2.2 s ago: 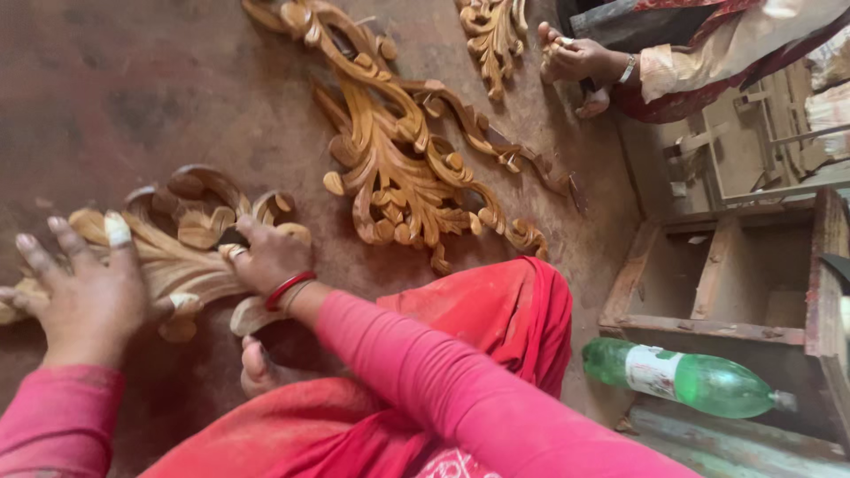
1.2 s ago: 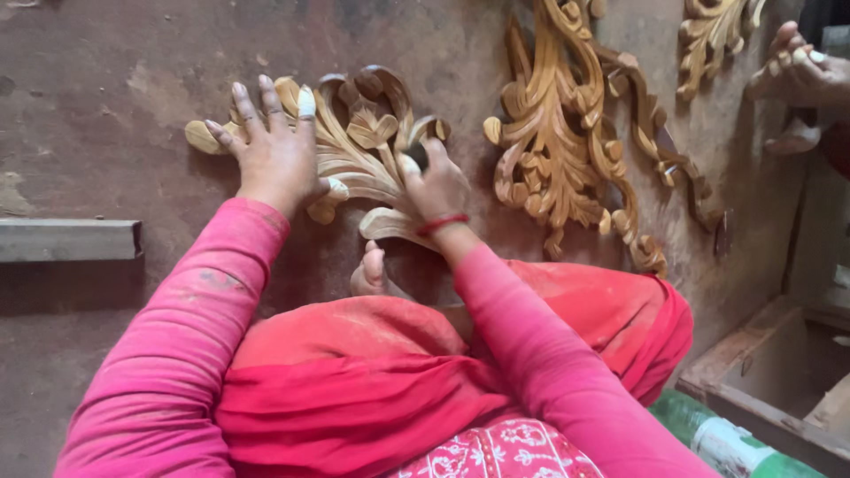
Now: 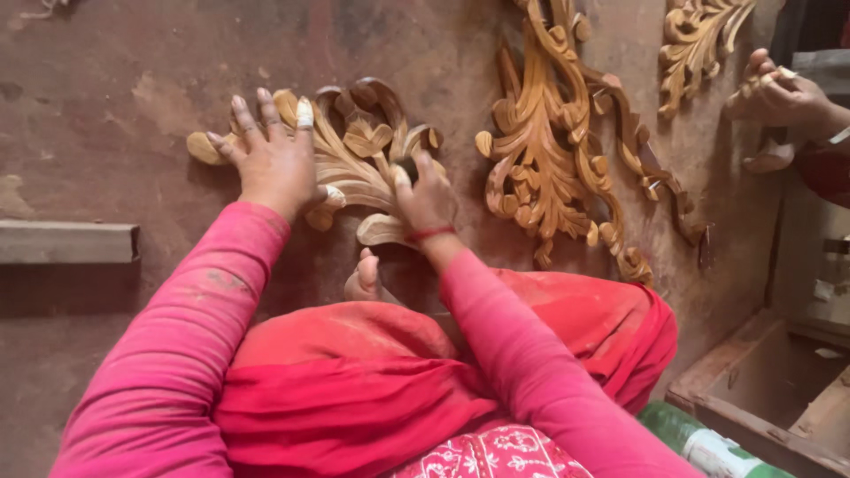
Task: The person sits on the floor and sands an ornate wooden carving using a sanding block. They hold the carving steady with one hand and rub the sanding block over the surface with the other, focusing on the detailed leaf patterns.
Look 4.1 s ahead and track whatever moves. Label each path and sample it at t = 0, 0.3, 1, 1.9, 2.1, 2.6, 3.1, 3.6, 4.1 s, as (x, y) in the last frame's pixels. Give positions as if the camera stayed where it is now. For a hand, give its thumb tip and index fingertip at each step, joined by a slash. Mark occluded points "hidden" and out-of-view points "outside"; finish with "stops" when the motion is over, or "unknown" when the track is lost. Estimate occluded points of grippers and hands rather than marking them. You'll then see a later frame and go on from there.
pale wooden leaf carving: (341, 163) (346, 164) (349, 157) (326, 170) (328, 161) (351, 172) (350, 201) (338, 174) (326, 166)
small dark sanding block: (409, 170) (408, 165) hidden (371, 187) (373, 188) (371, 181) (388, 247) (394, 205) (399, 168)
left hand: (333, 187)/(307, 96) (331, 194)/(308, 102) (331, 184)/(312, 92) (324, 207)/(305, 121) (323, 190)/(308, 118) (326, 176)/(318, 109) (327, 194)/(322, 127) (309, 170)/(310, 119) (314, 196)/(291, 98)
right hand: (403, 169)/(418, 158) (405, 172)/(422, 159) (424, 213)/(416, 190) (383, 213)/(382, 185) (385, 212)/(383, 195) (385, 205)/(379, 175) (393, 244)/(388, 211) (375, 214)/(371, 180) (395, 176)/(412, 164)

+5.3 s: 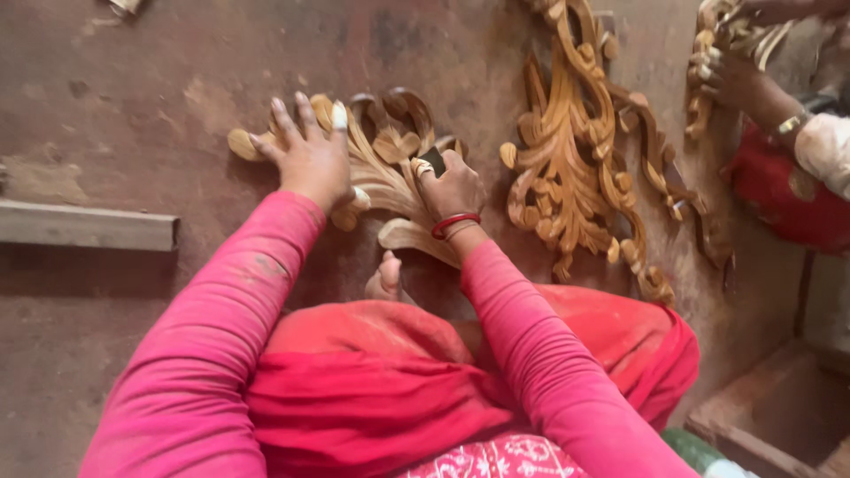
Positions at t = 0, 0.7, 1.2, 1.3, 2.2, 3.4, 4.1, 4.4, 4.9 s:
pale wooden leaf carving: (372, 170) (369, 165) (372, 163) (376, 163) (370, 171) (360, 172) (355, 170) (365, 174) (389, 176)
small dark sanding block: (432, 163) (430, 165) (461, 192) (451, 202) (470, 220) (439, 201) (394, 198) (446, 200) (433, 190)
left hand: (355, 192)/(338, 109) (347, 189)/(335, 113) (353, 187)/(334, 97) (354, 188)/(337, 99) (339, 177)/(373, 119) (346, 188)/(369, 131) (339, 186)/(369, 133) (344, 192)/(370, 132) (435, 167)/(428, 162)
right hand: (420, 169)/(439, 172) (419, 176)/(435, 174) (454, 192)/(476, 170) (444, 199)/(463, 174) (458, 246)/(469, 209) (431, 213)/(448, 189) (391, 205)/(402, 187) (444, 197)/(452, 189) (457, 191)/(470, 166)

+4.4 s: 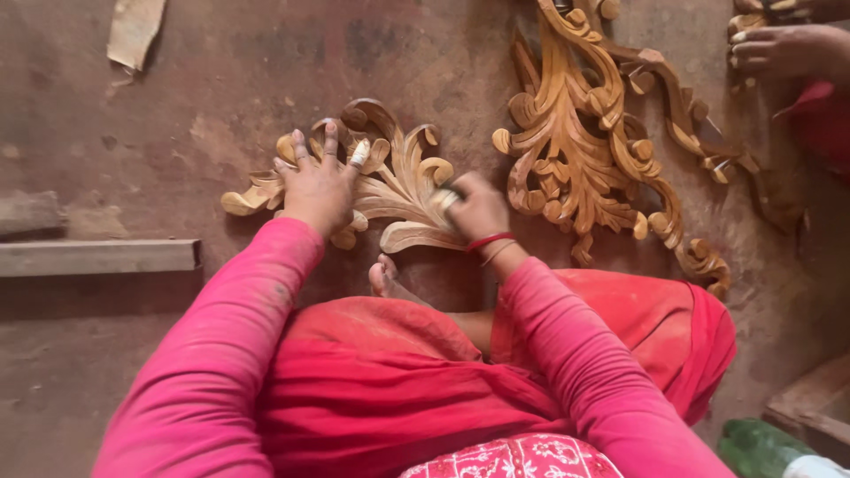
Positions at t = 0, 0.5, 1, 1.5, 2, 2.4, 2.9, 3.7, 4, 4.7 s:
pale wooden leaf carving: (364, 187) (385, 185) (386, 175) (387, 169) (384, 170) (377, 163) (380, 150) (374, 154) stops
small dark sanding block: (452, 198) (433, 190) (397, 171) (408, 146) (404, 144) (396, 132) (399, 155) (390, 154) (402, 119) (395, 132)
left hand: (348, 207)/(363, 147) (429, 168)/(424, 164) (412, 170)/(385, 167) (413, 153)/(398, 154) (414, 150)/(397, 152) (408, 137)/(391, 136) (403, 162)/(389, 161) (398, 154)/(385, 159) (416, 121)/(394, 121) (412, 134)/(393, 127)
right hand: (449, 195)/(457, 186) (458, 188)/(469, 160) (442, 186)/(461, 157) (442, 187)/(463, 157) (440, 187)/(461, 159) (433, 184)/(456, 157) (432, 181)/(456, 154) (445, 183)/(451, 148) stops

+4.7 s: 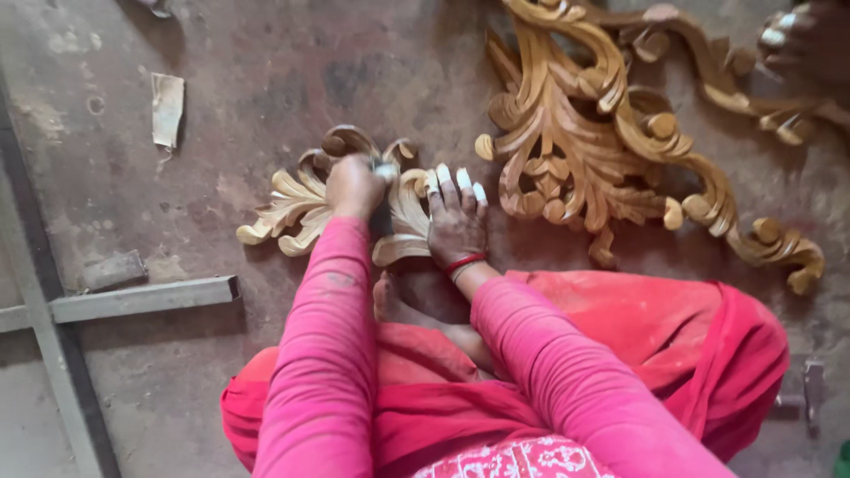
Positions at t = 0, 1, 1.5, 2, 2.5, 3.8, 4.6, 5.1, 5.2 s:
pale wooden leaf carving: (356, 200) (356, 203) (330, 226) (353, 201) (350, 200) (353, 197) (368, 197) stops
small dark sanding block: (377, 170) (378, 205) (388, 201) (401, 196) (402, 169) hidden (403, 190) (414, 183) (416, 181)
left hand: (392, 168)/(377, 164) (376, 175)/(367, 180) (381, 187)/(377, 186) (359, 188)/(353, 150) (369, 209)/(348, 150) (371, 195)/(364, 145) (385, 200)/(369, 152) (377, 185)/(369, 148) (377, 185)/(367, 148)
right hand: (437, 211)/(432, 177) (430, 198)/(433, 171) (430, 228)/(410, 194) (404, 213)/(378, 205) (412, 204)/(393, 197) (414, 224)/(402, 206) (420, 214)/(411, 196) (415, 206)/(404, 182) (411, 200)/(403, 176)

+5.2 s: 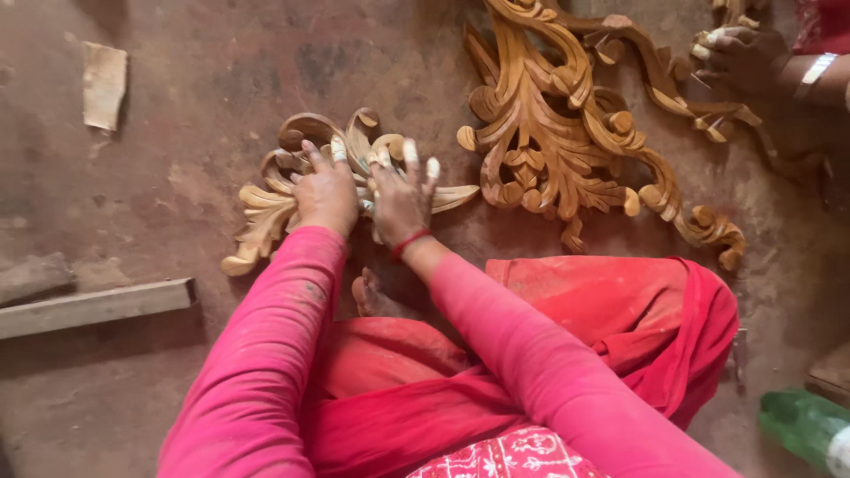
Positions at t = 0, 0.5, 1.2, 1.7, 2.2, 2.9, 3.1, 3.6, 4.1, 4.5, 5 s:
pale wooden leaf carving: (335, 190) (354, 174) (357, 179) (358, 176) (365, 178) (339, 193) (330, 203) (325, 200) (326, 199) (324, 206) (323, 195)
small dark sanding block: (387, 171) (395, 165) (333, 177) (331, 163) (392, 162) (478, 162) (438, 180) (381, 165) hidden hidden hidden
left hand: (342, 177)/(332, 139) (378, 145)/(375, 157) (384, 152)/(374, 142) (392, 158)/(383, 130) (364, 159)/(364, 144) (400, 213)/(370, 151) (395, 237)/(374, 165) (371, 199)/(361, 158) (372, 191)/(357, 147) (369, 179)/(354, 142) (368, 181)/(349, 143)
right hand: (383, 189)/(374, 165) (404, 188)/(412, 151) (413, 205)/(414, 153) (416, 214)/(415, 155) (417, 219)/(419, 159) (462, 184)/(475, 144) (431, 194)/(439, 160) (388, 185)/(387, 161) (390, 182)/(389, 164) (392, 186)/(390, 163) (395, 188)/(394, 168)

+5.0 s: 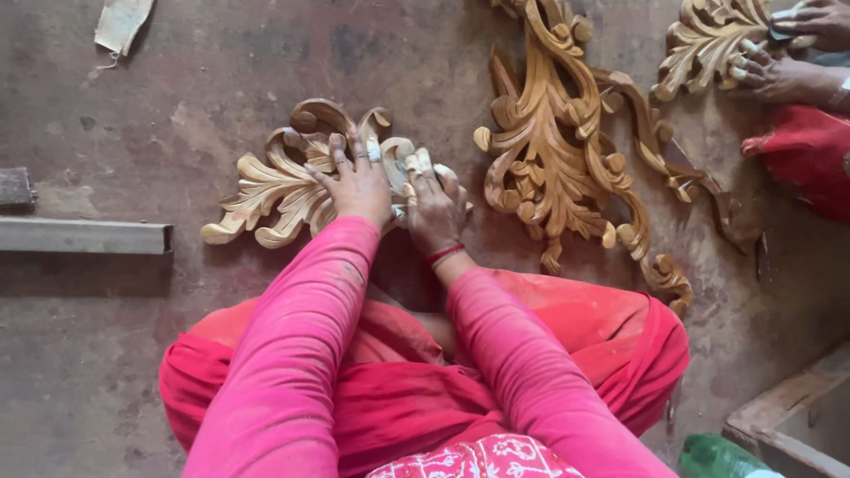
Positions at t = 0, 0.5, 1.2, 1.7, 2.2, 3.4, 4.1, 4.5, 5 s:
small dark sanding block: hidden (408, 152) hidden hidden (391, 155) (388, 145) (390, 154) (392, 149) (410, 135)
left hand: (379, 182)/(369, 140) (373, 185)/(366, 144) (380, 194)/(364, 139) (358, 211)/(338, 131) (354, 189)/(334, 130) (357, 153)/(353, 125) (355, 153)/(353, 125) (352, 154)/(349, 124) (346, 156)/(344, 126)
right hand: (409, 195)/(412, 176) (394, 185)/(392, 162) (398, 183)/(392, 164) (408, 173)/(395, 154) (404, 174)/(398, 157) (377, 155)/(396, 150) (374, 146)/(390, 143) (376, 150)/(392, 148) (397, 133)/(418, 138)

